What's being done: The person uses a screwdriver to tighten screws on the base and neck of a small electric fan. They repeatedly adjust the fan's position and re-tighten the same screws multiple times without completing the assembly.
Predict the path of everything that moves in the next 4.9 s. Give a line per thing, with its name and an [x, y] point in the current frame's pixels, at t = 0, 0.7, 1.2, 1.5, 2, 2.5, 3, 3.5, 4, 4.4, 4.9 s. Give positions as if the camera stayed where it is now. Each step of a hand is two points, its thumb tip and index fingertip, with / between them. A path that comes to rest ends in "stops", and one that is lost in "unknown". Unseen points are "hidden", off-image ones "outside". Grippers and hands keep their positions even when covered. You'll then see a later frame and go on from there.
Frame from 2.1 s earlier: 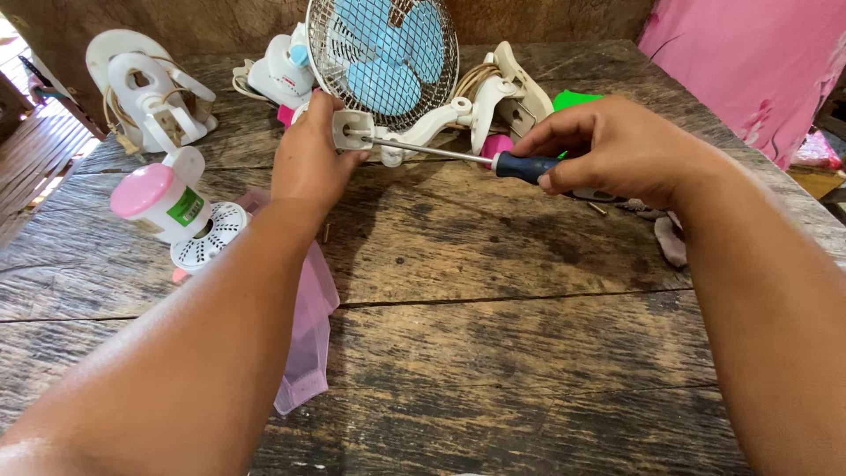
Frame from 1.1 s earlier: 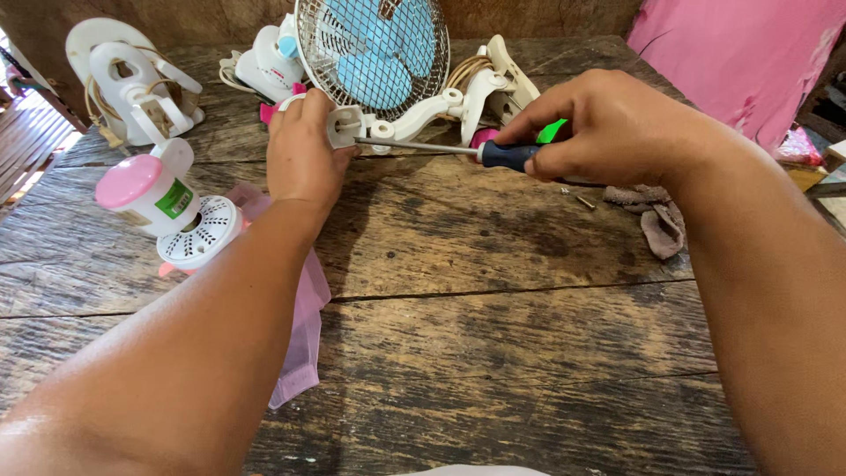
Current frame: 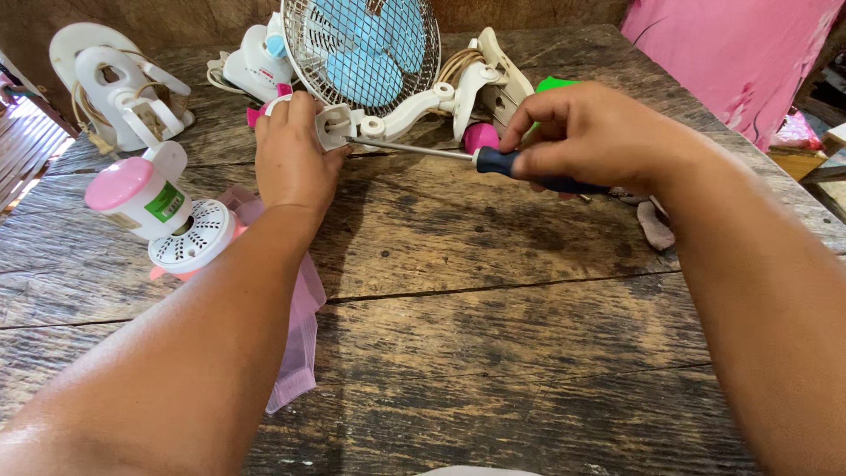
screwdriver with dark blue handle: [481, 159] [482, 144] [480, 144] [480, 134] [481, 134] [481, 132] [480, 135] [480, 126] [479, 134] [481, 133] [484, 141]
right hand: [515, 175]/[503, 151] [516, 148]/[510, 125] [529, 168]/[512, 128] [524, 136]/[521, 113] [525, 159]/[512, 116] [514, 155]/[500, 113] [519, 158]/[501, 117] [520, 135]/[510, 108] [518, 159]/[505, 116] [512, 133]/[512, 101] [523, 163]/[512, 129]

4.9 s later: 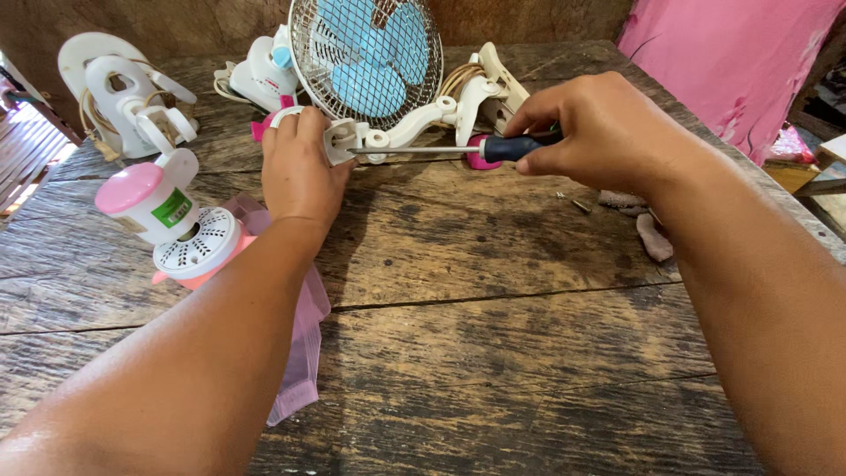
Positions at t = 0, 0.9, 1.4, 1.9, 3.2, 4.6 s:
right hand: [524, 172]/[513, 138] [514, 157]/[504, 123] [520, 166]/[508, 133] [503, 145]/[496, 121] [494, 150]/[493, 134] [482, 187]/[485, 148]

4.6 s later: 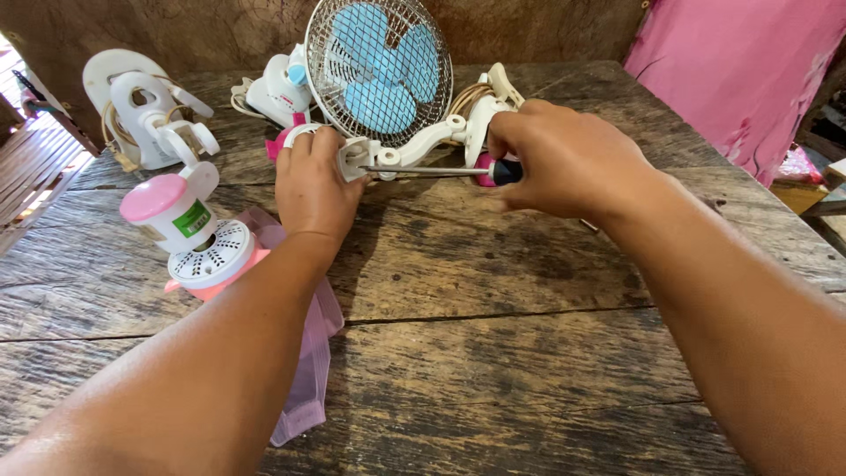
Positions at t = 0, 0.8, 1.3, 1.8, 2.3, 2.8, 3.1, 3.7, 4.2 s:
screwdriver with dark blue handle: [493, 172] [492, 161] [496, 179] [493, 176] [492, 172] [484, 178] [486, 181] [490, 183] [494, 190]
right hand: [493, 205]/[497, 166] [491, 167]/[501, 158] [503, 209]/[485, 175] [491, 201]/[482, 177] [495, 183]/[475, 170] [483, 184]/[464, 175] [494, 210]/[465, 177] [482, 211]/[461, 178] [486, 221]/[467, 182]

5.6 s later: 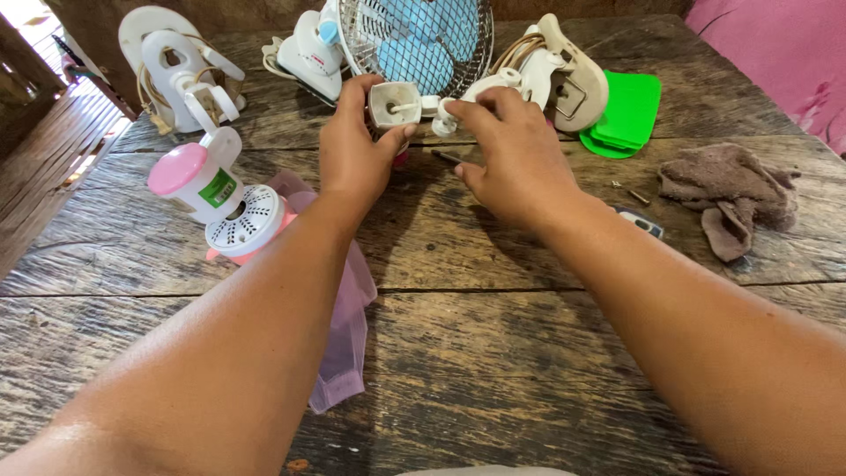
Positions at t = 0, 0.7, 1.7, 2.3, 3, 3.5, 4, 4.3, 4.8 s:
screwdriver with dark blue handle: [542, 193] [542, 193] [536, 194] [567, 187] stops
white clip fan with magenta blades: [438, 108] [439, 108] [440, 106] [436, 102] [438, 106] [439, 107] [423, 106] stops
small metal screw: [616, 184] [616, 184] [616, 184] hidden hidden [459, 91] [404, 92] [396, 95] [400, 84]
right hand: [462, 172]/[452, 105] [517, 199]/[507, 161] [519, 192]/[519, 173] [613, 185]/[613, 170] [612, 178]/[619, 168] [464, 91]/[467, 86] [413, 97]/[414, 88] [410, 98]/[412, 89] [410, 88]/[413, 80]

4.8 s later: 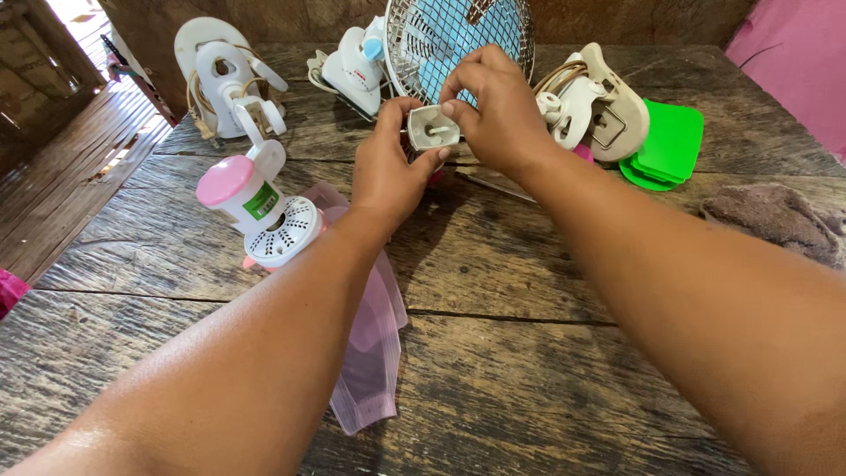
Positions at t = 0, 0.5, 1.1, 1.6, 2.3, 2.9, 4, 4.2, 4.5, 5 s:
small metal screw: [442, 107] [439, 107] [435, 118] [437, 120] hidden hidden [432, 118] [431, 117] [436, 113] [432, 123]
right hand: [446, 109]/[450, 102] [442, 107]/[444, 99] [441, 119]/[446, 115] [443, 120]/[446, 117] [442, 122]/[444, 118] [436, 120]/[436, 117] [436, 120]/[443, 117] [435, 119]/[444, 119] [433, 113]/[449, 104] [433, 130]/[437, 119]

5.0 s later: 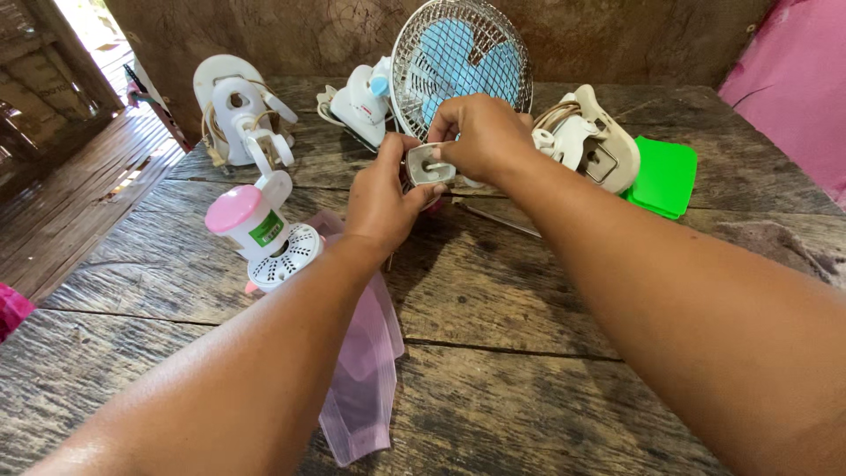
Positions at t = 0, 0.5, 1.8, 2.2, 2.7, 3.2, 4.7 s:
screwdriver with dark blue handle: [531, 233] [531, 233] [531, 233] [531, 233] [531, 233] [611, 258] [678, 248]
left hand: [445, 185]/[414, 146] [440, 184]/[412, 149] [437, 178]/[406, 144] [440, 179]/[408, 144] [438, 176]/[408, 141] [437, 181]/[409, 146] [428, 178]/[401, 143]
right hand: [433, 159]/[437, 149] [431, 154]/[435, 144] [460, 147]/[459, 130] [443, 141]/[450, 138] [517, 160]/[529, 128] [574, 264]/[569, 216] [581, 207]/[556, 176]

